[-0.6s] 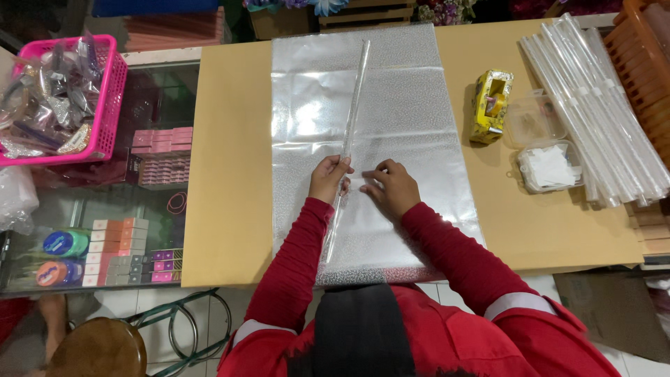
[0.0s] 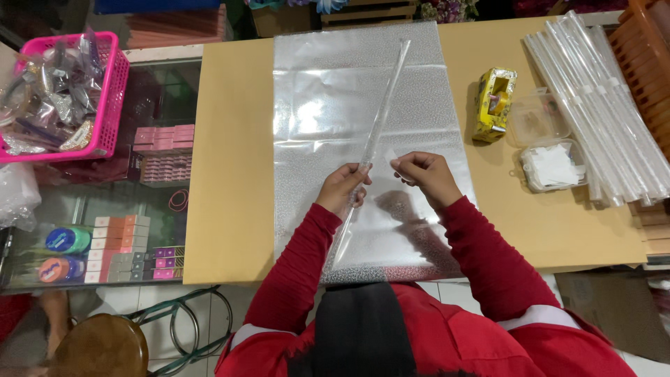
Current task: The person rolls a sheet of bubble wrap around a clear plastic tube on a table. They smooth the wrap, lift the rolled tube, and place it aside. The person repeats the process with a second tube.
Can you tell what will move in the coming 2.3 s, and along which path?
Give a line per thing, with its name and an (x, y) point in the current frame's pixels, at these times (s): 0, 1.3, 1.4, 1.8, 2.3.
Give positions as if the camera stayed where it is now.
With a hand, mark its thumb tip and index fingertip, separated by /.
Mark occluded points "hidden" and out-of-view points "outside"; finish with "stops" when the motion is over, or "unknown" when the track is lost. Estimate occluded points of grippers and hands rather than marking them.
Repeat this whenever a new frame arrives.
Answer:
rolled clear plastic wrap tube: (368, 155) (383, 147) (381, 144) stops
right hand: (394, 164)/(393, 166) (396, 153)/(394, 157) (397, 151)/(395, 154) (394, 148)/(393, 150) (388, 147)/(388, 150)

